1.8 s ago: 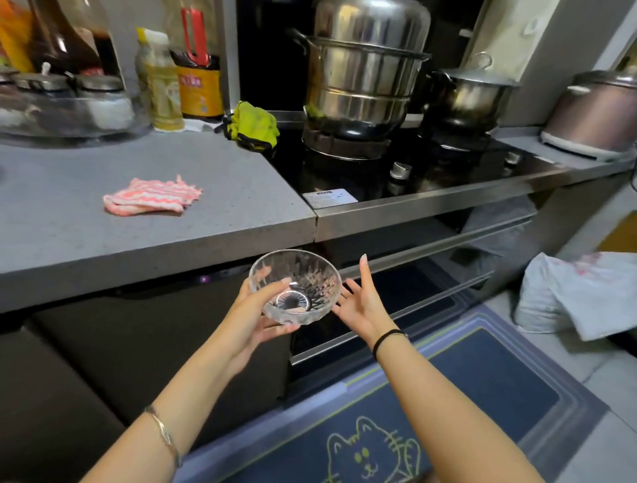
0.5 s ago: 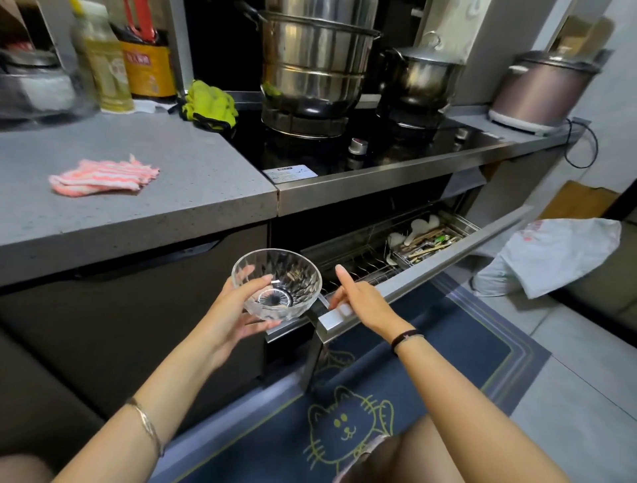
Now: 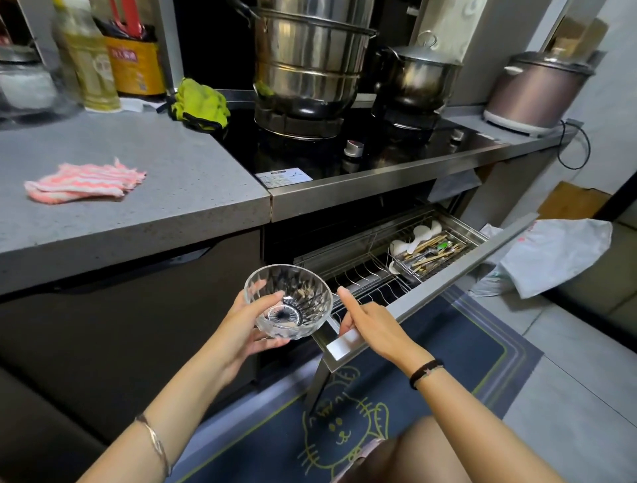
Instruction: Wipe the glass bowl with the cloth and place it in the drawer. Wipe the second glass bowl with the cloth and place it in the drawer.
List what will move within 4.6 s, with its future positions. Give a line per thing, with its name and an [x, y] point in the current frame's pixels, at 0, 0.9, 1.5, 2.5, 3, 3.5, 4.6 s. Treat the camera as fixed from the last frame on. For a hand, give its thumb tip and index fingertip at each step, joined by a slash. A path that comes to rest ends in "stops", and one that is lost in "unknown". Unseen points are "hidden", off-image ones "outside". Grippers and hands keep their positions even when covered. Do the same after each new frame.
clear cut-glass bowl: [288, 301] [349, 271] [322, 277] [327, 280] [318, 262] hidden hidden
pink and white striped cloth: [86, 182] [86, 182] [86, 182] [86, 182] [86, 182] [75, 180] outside
left hand: [286, 297]/[273, 280] [323, 258]/[324, 252] [331, 287]/[304, 263] [338, 277]/[329, 271] [236, 150]/[243, 159] outside/[9, 155] outside
right hand: [341, 287]/[339, 337] [360, 263]/[352, 265] [323, 262]/[322, 264] [349, 259]/[346, 260] [277, 154]/[275, 141] [69, 201]/[66, 167] outside

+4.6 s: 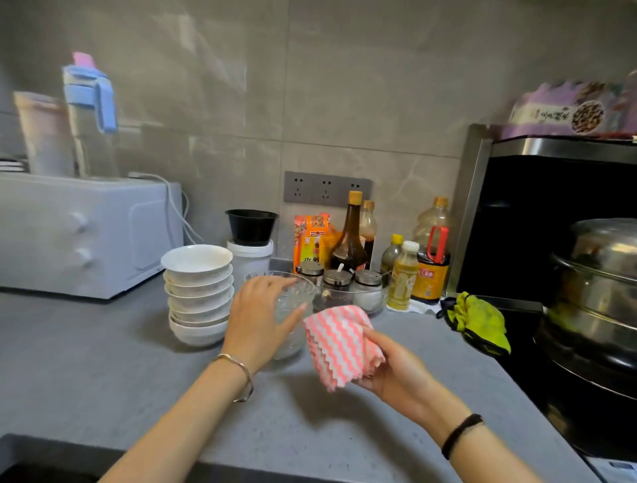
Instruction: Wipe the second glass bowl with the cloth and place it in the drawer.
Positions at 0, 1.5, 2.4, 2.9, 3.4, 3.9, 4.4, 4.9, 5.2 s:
pink and white striped cloth: [341, 345] [493, 347] [439, 359] [451, 356] [412, 357] [463, 350] [453, 337] [430, 346] [451, 347]
clear cut-glass bowl: [283, 297] [404, 369] [421, 373] [426, 365] [406, 354] [418, 352] [425, 353] [406, 349] [414, 348]
left hand: [303, 302]/[295, 280] [360, 326]/[372, 360] [385, 317]/[411, 365] [390, 308]/[409, 358] [384, 304]/[413, 340] [362, 310]/[386, 357] [384, 286]/[391, 346] [366, 290]/[381, 344] [364, 289]/[375, 344]
right hand: [358, 331]/[340, 337] [519, 322]/[490, 312] [426, 326]/[409, 290] [444, 319]/[413, 292] [412, 330]/[391, 299] [452, 313]/[422, 310] [451, 294]/[419, 298] [431, 309]/[412, 274] [448, 305]/[423, 279]

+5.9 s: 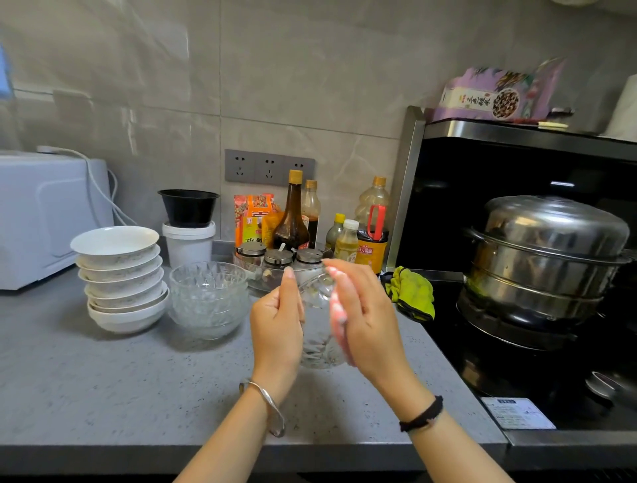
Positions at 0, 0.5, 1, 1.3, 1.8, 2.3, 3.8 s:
pink and white striped cloth: [338, 317] [372, 323] [345, 298] [341, 314] [353, 312] [320, 312] [349, 303]
clear cut-glass bowl: [320, 321] [332, 328] [328, 320] [319, 319] [321, 314] [311, 314] [314, 302]
left hand: [290, 269]/[298, 317] [286, 280]/[298, 327] [302, 260]/[301, 310] [288, 265]/[295, 313] [279, 267]/[283, 314] [290, 262]/[303, 307] [268, 249]/[276, 301]
right hand: [337, 273]/[318, 265] [364, 275]/[349, 309] [347, 258]/[328, 286] [343, 281]/[327, 251] [353, 273]/[333, 251] [323, 280]/[310, 250] [356, 266]/[344, 232]

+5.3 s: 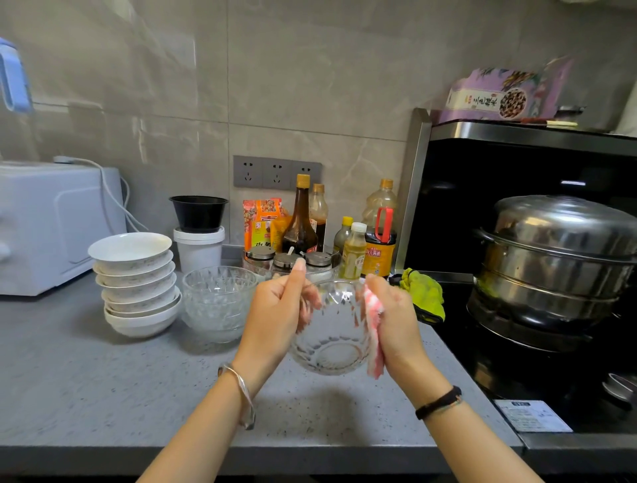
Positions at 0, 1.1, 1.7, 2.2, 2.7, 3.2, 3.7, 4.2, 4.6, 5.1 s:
pink and white striped cloth: [374, 324] [342, 302] [375, 311] [371, 308] [326, 279] [316, 281] [346, 287] [383, 300] [352, 291] [346, 290]
clear cut-glass bowl: [333, 327] [320, 319] [328, 312] [335, 322] [313, 315] [311, 315] [325, 320] [338, 312] [327, 322] [322, 318]
left hand: [299, 259]/[319, 309] [278, 270]/[295, 319] [273, 265]/[286, 315] [311, 255]/[310, 310] [284, 259]/[306, 301] [282, 259]/[300, 305] [285, 265]/[299, 316] [283, 257]/[311, 297] [287, 259]/[294, 313] [277, 267]/[292, 312]
right hand: [362, 269]/[349, 305] [342, 268]/[338, 248] [364, 263]/[340, 270] [360, 251]/[351, 302] [329, 283]/[318, 249] [321, 282]/[305, 251] [345, 258]/[317, 256] [374, 267]/[371, 289] [357, 268]/[327, 262] [358, 272]/[328, 250]

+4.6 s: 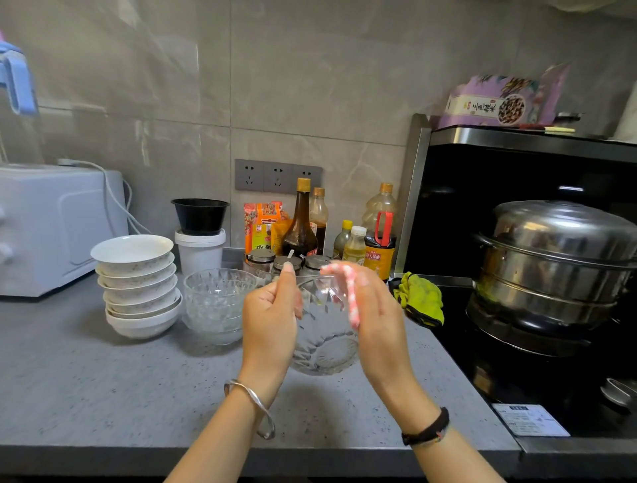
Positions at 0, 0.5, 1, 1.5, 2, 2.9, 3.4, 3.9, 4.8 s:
pink and white striped cloth: [350, 294] [344, 293] [319, 300] [367, 306] [365, 305] [318, 336] [296, 332] [302, 333] [308, 332]
clear cut-glass bowl: [325, 325] [320, 320] [310, 317] [327, 315] [331, 316] [307, 319] [315, 317] [319, 322] [318, 325]
left hand: [287, 262]/[293, 315] [276, 269]/[291, 315] [276, 265]/[292, 309] [275, 270]/[289, 317] [295, 277]/[341, 302] [281, 303]/[296, 280] [274, 298]/[282, 276] [282, 297]/[294, 278] [281, 296]/[295, 280]
right hand: [355, 271]/[326, 265] [356, 275]/[327, 254] [325, 288]/[314, 253] [370, 275]/[348, 275] [375, 271]/[361, 316] [310, 339]/[314, 327] [291, 436]/[272, 353] [298, 435]/[283, 355] [337, 400]/[303, 354]

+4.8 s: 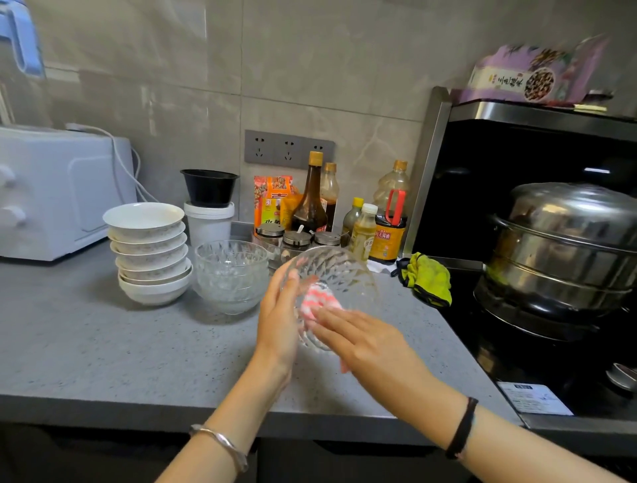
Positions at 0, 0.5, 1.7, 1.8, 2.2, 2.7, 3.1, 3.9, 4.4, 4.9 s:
pink and white striped cloth: [320, 304] [318, 312] [341, 274] [342, 289] [332, 307] [321, 303] [345, 276] [337, 301] [335, 288] [326, 315]
clear cut-glass bowl: [330, 297] [337, 300] [333, 299] [331, 298] [330, 304] [338, 279] [332, 289] [330, 291] [325, 300] [334, 307]
left hand: [294, 267]/[309, 252] [301, 269]/[315, 255] [303, 258]/[312, 246] [299, 261]/[310, 249] [302, 264]/[315, 256] [316, 268]/[305, 244] [299, 255]/[307, 243] [319, 273]/[313, 251] [303, 259]/[314, 249] [304, 266]/[325, 262]
right hand: [345, 370]/[314, 325] [322, 402]/[299, 338] [374, 331]/[344, 288] [354, 358]/[329, 309] [355, 371]/[326, 330] [317, 347]/[295, 310] [367, 339]/[344, 291] [348, 361]/[327, 328] [376, 352]/[336, 304] [333, 404]/[313, 337]

